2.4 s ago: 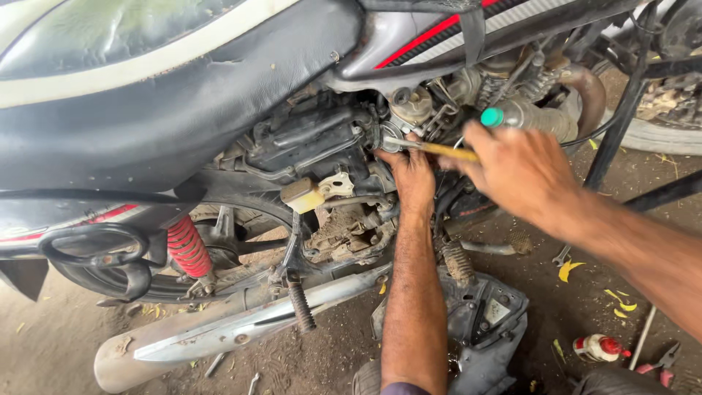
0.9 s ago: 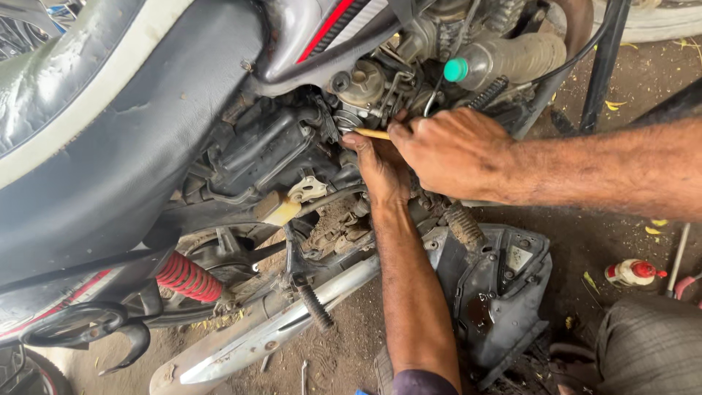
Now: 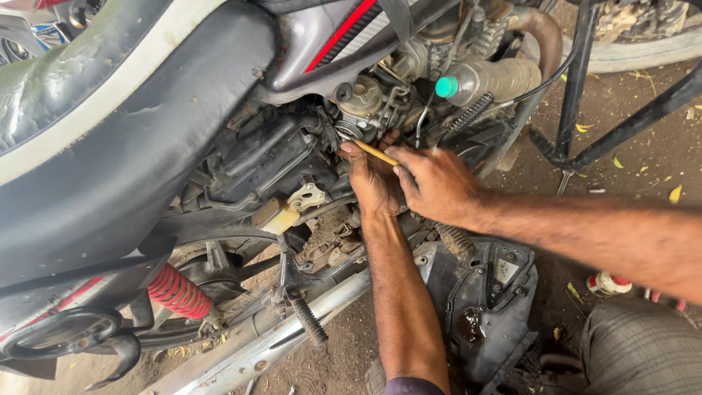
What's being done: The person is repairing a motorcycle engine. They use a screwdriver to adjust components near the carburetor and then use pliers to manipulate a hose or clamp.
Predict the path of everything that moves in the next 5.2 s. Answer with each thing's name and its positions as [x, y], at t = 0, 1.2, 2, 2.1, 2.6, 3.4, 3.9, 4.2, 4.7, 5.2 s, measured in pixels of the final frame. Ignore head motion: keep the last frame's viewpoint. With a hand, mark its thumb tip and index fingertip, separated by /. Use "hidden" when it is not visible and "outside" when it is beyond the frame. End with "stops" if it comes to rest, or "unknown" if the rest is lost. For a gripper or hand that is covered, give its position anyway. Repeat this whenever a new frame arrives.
green-handled screwdriver with yellow shaft: [404, 167] [416, 107] [430, 132] [431, 153] [437, 142] [432, 133] [436, 137] [436, 136] [458, 217] [420, 172]
left hand: [343, 148]/[373, 128] [369, 134]/[346, 138] [369, 120]/[354, 130] [369, 129]/[353, 135] [375, 152]/[368, 143] [375, 143]/[375, 146] [383, 131]/[392, 131] [379, 131]/[396, 139] [413, 184]/[426, 191] [379, 146]/[389, 149]
right hand: [400, 171]/[390, 151] [390, 125]/[392, 66] [407, 148]/[429, 127] [412, 161]/[426, 147] [412, 155]/[419, 142] [412, 150]/[434, 136] [413, 149]/[431, 146] [423, 144]/[434, 147] [478, 240]/[486, 221] [439, 192]/[428, 168]

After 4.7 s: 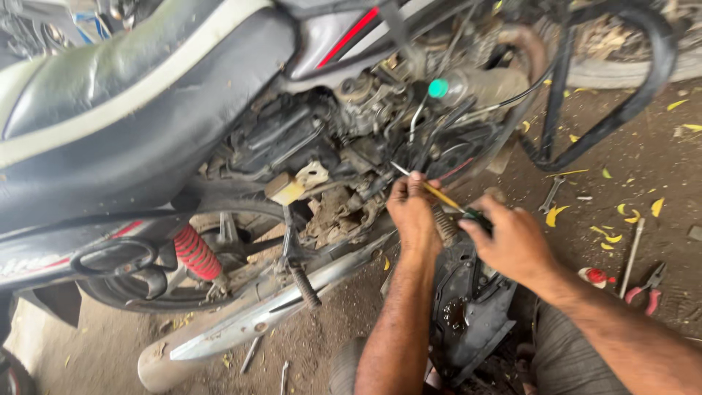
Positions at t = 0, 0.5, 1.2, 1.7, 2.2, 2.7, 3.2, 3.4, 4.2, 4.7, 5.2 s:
green-handled screwdriver with yellow shaft: [450, 202] [418, 159] [410, 159] [420, 167] [426, 173] [425, 170] [382, 162] [366, 150] [375, 117] [374, 123] [388, 133]
left hand: [413, 171]/[424, 179] [386, 136]/[395, 140] [380, 141]/[393, 145] [378, 149]/[339, 148] [372, 159]/[328, 154] [391, 146]/[330, 143] [385, 154]/[345, 149] [387, 146]/[357, 139] [402, 130]/[368, 128] [407, 126]/[355, 124] [395, 120]/[354, 137]
right hand: [465, 223]/[474, 207] [433, 177]/[426, 156] [427, 176]/[418, 162] [436, 186]/[428, 169] [444, 192]/[435, 177] [443, 187]/[435, 167] [395, 160]/[357, 112] [377, 155]/[347, 104] [388, 116]/[344, 90] [387, 120]/[340, 90] [391, 123]/[352, 97]

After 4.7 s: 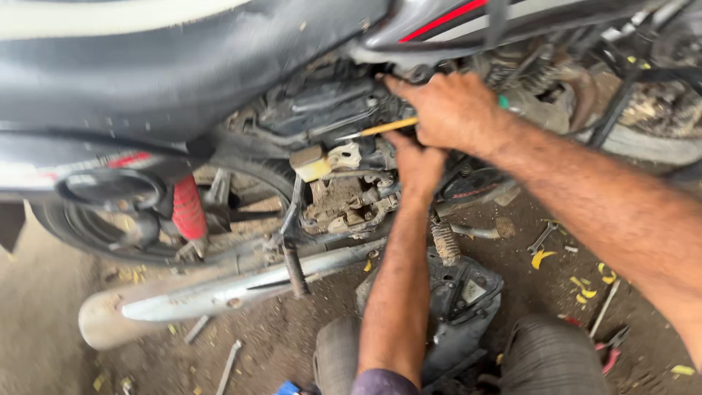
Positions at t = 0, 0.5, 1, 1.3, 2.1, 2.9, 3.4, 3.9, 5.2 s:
green-handled screwdriver with yellow shaft: [415, 121] [424, 135] [440, 156] [449, 161] [425, 128] [420, 127] [428, 128] [427, 126] [437, 125]
left hand: [443, 133]/[385, 115] [430, 123]/[378, 130] [426, 141]/[376, 126] [419, 108]/[405, 73] [385, 104]/[363, 101] [387, 107]/[360, 107] [392, 85]/[377, 64] [384, 84]/[364, 89] [394, 91]/[375, 87]
right hand: [429, 122]/[388, 76] [430, 126]/[397, 87] [446, 158]/[433, 112] [429, 156]/[424, 140] [392, 127]/[386, 125] [397, 116]/[389, 122] [414, 111]/[404, 121] [428, 103]/[405, 116] [435, 105]/[410, 119]

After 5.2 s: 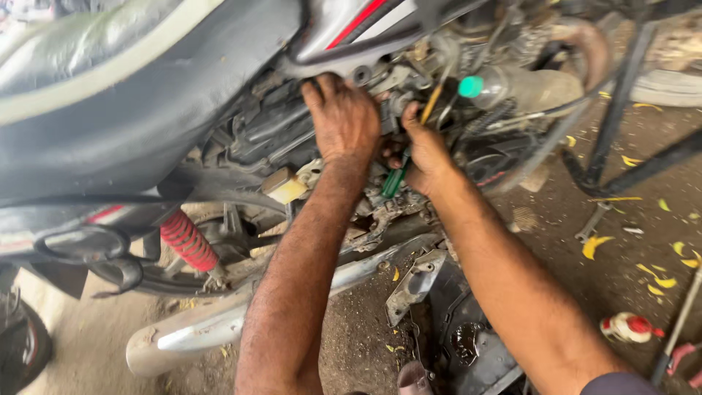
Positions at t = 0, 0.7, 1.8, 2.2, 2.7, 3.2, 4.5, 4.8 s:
green-handled screwdriver with yellow shaft: [422, 122] [429, 143] [441, 117] [443, 117] [445, 113] [443, 112] [446, 110] [443, 100]
left hand: [363, 98]/[343, 99] [370, 133]/[321, 96] [359, 123]/[337, 90] [359, 115]/[341, 85] [358, 121]/[342, 87] [358, 117]/[343, 95] [366, 124]/[351, 91] [369, 117]/[350, 79]
right hand: [412, 102]/[392, 122] [407, 132]/[396, 126] [415, 111]/[420, 106] [416, 109]/[422, 106] [421, 106]/[421, 105] [418, 104]/[417, 107] [426, 99]/[422, 116] [420, 91]/[417, 104]

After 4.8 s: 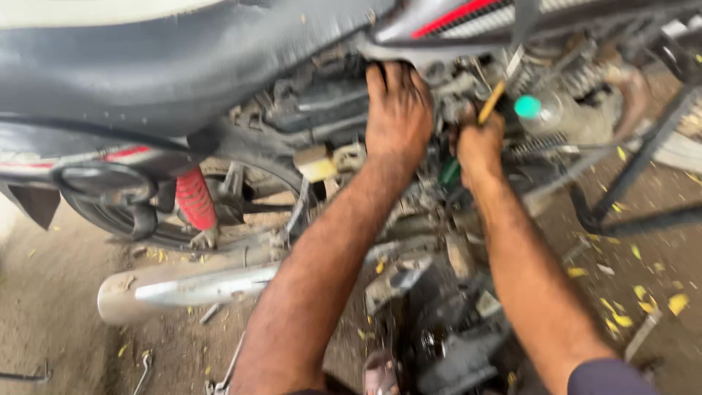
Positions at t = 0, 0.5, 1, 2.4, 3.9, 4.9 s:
green-handled screwdriver with yellow shaft: [483, 117] [500, 264] [469, 251] [494, 322] [520, 225] [497, 168]
left hand: [415, 115]/[408, 72] [433, 239]/[419, 226] [425, 145]/[385, 130] [401, 243]/[428, 253] [446, 165]/[425, 151] [413, 134]/[415, 129]
right hand: [463, 103]/[456, 114] [474, 256]/[470, 262] [458, 263]/[460, 265] [505, 365]/[489, 347] [559, 252]/[557, 229] [536, 193]/[529, 176]

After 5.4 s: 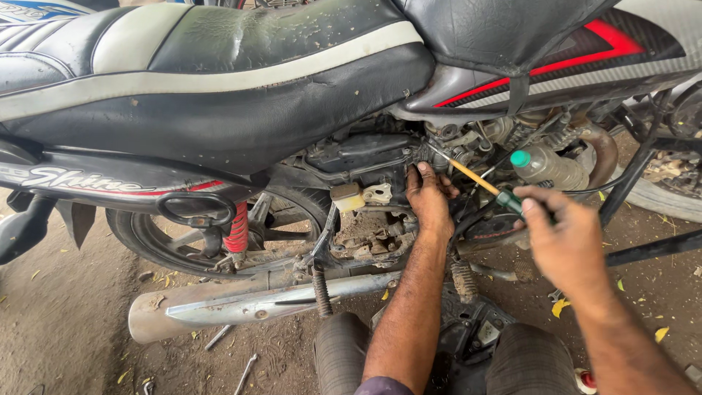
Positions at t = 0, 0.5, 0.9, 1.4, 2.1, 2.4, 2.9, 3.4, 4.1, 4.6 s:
green-handled screwdriver with yellow shaft: [491, 189] [494, 188] [496, 186] [494, 187] [495, 190] [493, 190] [521, 168] [484, 153] [475, 140] [494, 186]
left hand: [422, 160]/[429, 158] [422, 161]/[419, 165] [422, 160]/[416, 161] [423, 161]/[412, 165] [427, 162]/[420, 162] [426, 161]/[425, 161] [431, 161]/[415, 162] [434, 160]/[434, 158] [430, 153]/[435, 154] [425, 154]/[432, 153]
right hand: [526, 204]/[519, 191] [516, 208]/[517, 183] [523, 212]/[544, 198] [529, 216]/[542, 197] [529, 219]/[546, 198] [532, 218]/[545, 199] [551, 196]/[563, 187] [483, 157]/[481, 158] [495, 147]/[480, 145] [507, 208]/[524, 196]

